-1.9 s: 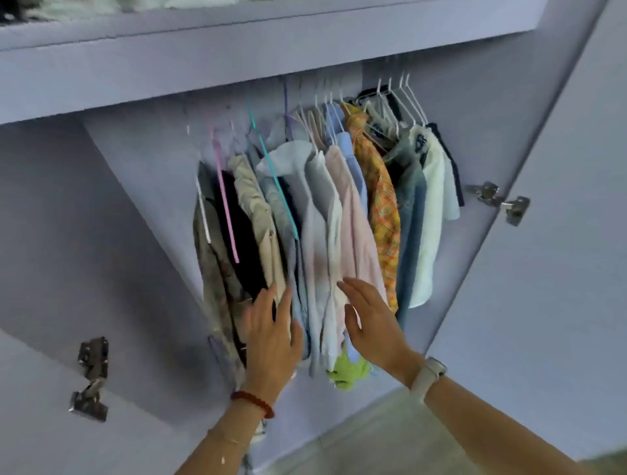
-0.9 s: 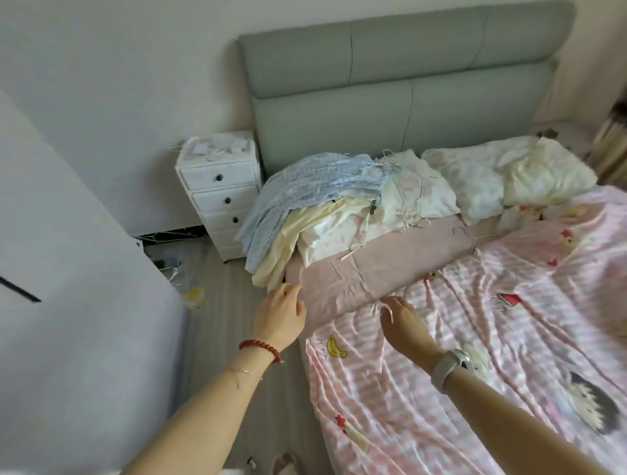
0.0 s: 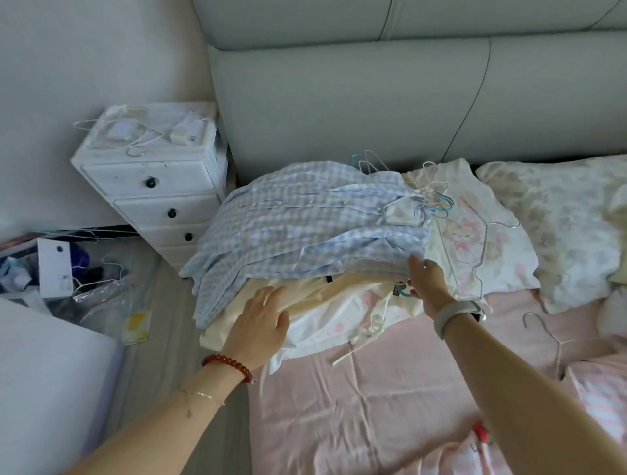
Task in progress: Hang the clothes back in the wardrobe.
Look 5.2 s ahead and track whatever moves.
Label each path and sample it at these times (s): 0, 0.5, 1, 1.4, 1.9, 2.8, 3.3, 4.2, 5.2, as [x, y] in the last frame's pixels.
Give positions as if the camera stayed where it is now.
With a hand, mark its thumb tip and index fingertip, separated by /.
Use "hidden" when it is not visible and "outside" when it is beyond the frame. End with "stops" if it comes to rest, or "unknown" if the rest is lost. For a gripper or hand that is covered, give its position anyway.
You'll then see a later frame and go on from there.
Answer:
blue checked top on pink hanger: [313, 223] [311, 221] [251, 275] [222, 438] outside hidden hidden hidden hidden
left hand: [283, 308]/[285, 282] [267, 298]/[269, 274] [157, 219]/[118, 162] outside unknown
right hand: [410, 255]/[404, 268] [414, 247]/[408, 243] [366, 279]/[348, 292] [354, 372]/[329, 391] unknown

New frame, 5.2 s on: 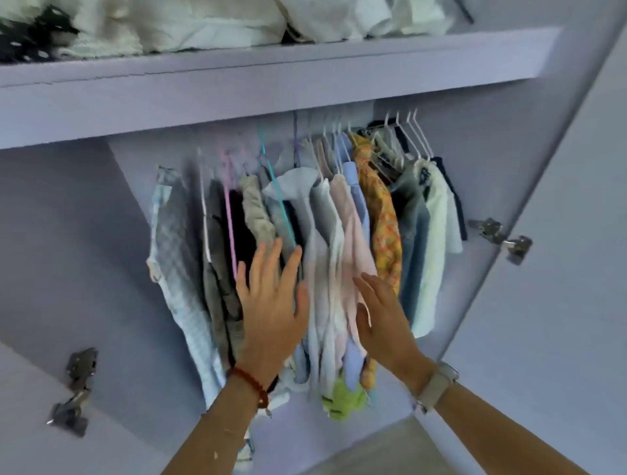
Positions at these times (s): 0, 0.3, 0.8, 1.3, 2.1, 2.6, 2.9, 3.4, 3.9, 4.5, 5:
cream top with black bows on white hanger: outside outside outside outside outside outside outside outside outside outside [270, 440]
left hand: [299, 279]/[297, 248] [510, 392]/[510, 366] outside outside outside outside outside outside outside [324, 445]/[318, 431] [119, 335]/[98, 322]
right hand: [362, 312]/[357, 284] outside/[624, 405] outside outside outside outside outside outside outside outside [229, 350]/[231, 368]

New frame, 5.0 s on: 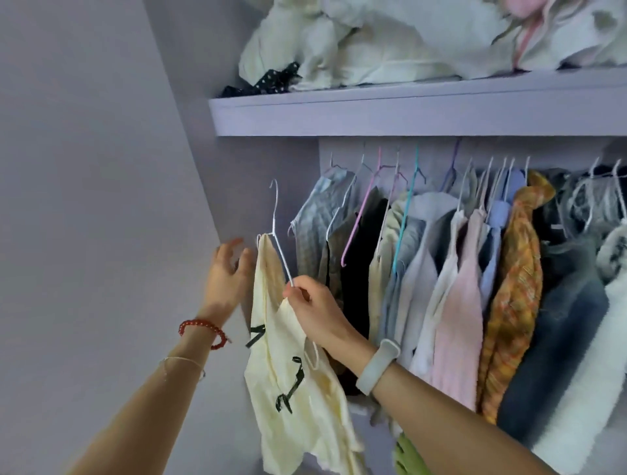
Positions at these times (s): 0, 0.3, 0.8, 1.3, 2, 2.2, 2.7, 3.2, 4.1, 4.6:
cream top with black bows on white hanger: [294, 377] [277, 326] [274, 280] [275, 261] [279, 261] [279, 261] hidden hidden hidden hidden
left hand: [247, 247]/[244, 237] [219, 184]/[218, 170] [243, 147]/[241, 122] [248, 145]/[240, 114] [252, 151]/[242, 121] [299, 208]/[301, 183] outside unknown
right hand: [287, 286]/[284, 299] [258, 236]/[251, 243] [305, 210]/[302, 208] [288, 182]/[287, 177] [298, 208]/[306, 192] [334, 231]/[341, 211] outside unknown

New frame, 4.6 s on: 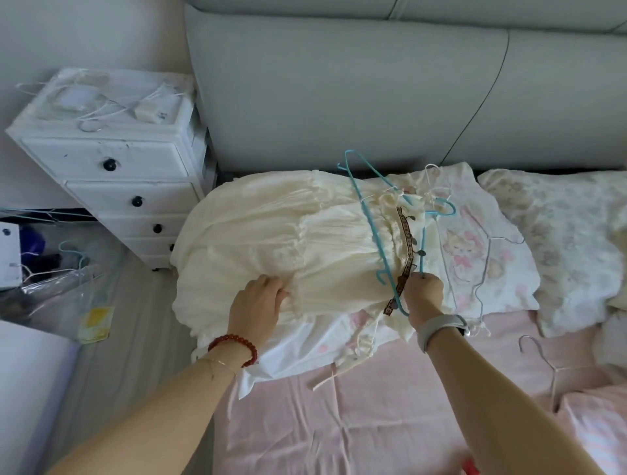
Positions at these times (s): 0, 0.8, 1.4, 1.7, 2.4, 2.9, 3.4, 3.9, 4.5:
white dress with colorful trim: [289, 250] [202, 270] outside outside outside outside outside outside outside
turquoise hanger: [397, 225] [340, 38] hidden hidden hidden hidden hidden hidden hidden
right hand: [417, 275]/[404, 278] [500, 307]/[544, 451] unknown

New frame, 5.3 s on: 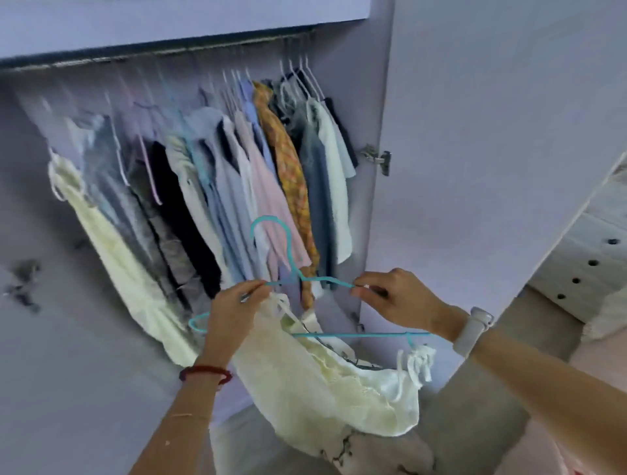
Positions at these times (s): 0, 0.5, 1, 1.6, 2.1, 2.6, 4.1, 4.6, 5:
white dress with colorful trim: [313, 387] [142, 334] [137, 293] [103, 305] [111, 308] [93, 299] [87, 236] [108, 255] [100, 256]
turquoise hanger: [304, 294] [164, 235] [144, 234] [110, 240] [168, 207] [100, 214] [119, 178] [124, 181] [114, 171]
left hand: [265, 288]/[269, 286] [97, 226]/[89, 223] [84, 199]/[77, 200] [34, 233]/[39, 233] [53, 247]/[57, 237] [21, 241]/[34, 230] outside [77, 193]/[70, 188] [55, 168]/[61, 161]
right hand: [353, 286]/[353, 289] [181, 209]/[181, 226] [152, 200]/[151, 212] [47, 199]/[46, 209] [156, 194]/[142, 198] [50, 180]/[41, 194] [78, 129]/[84, 141] [81, 135]/[80, 147] [74, 140]/[62, 138]

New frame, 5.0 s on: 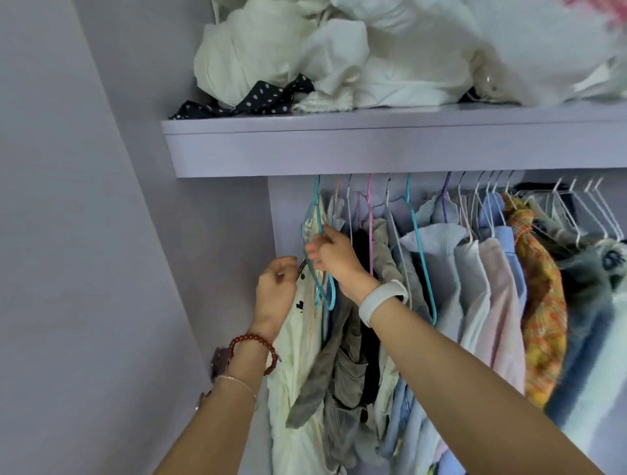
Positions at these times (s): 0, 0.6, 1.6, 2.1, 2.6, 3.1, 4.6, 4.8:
white dress with colorful trim: [294, 382] outside outside outside outside outside [317, 444] [312, 439]
turquoise hanger: [319, 255] [302, 237] [309, 249] [309, 249] [309, 249] [309, 249] [309, 249] [303, 253]
left hand: [291, 263]/[300, 259] [250, 294]/[259, 286] [348, 300]/[333, 283] [285, 455]/[279, 432] [276, 443]/[277, 416] [273, 440]/[273, 418] [281, 303]/[268, 328] [270, 298]/[273, 318]
right hand: [318, 240]/[307, 234] [303, 262]/[293, 265] [420, 344]/[407, 318] outside/[332, 474] [294, 421]/[300, 404] [287, 410]/[286, 417] [314, 249]/[322, 263] [301, 245]/[313, 231]

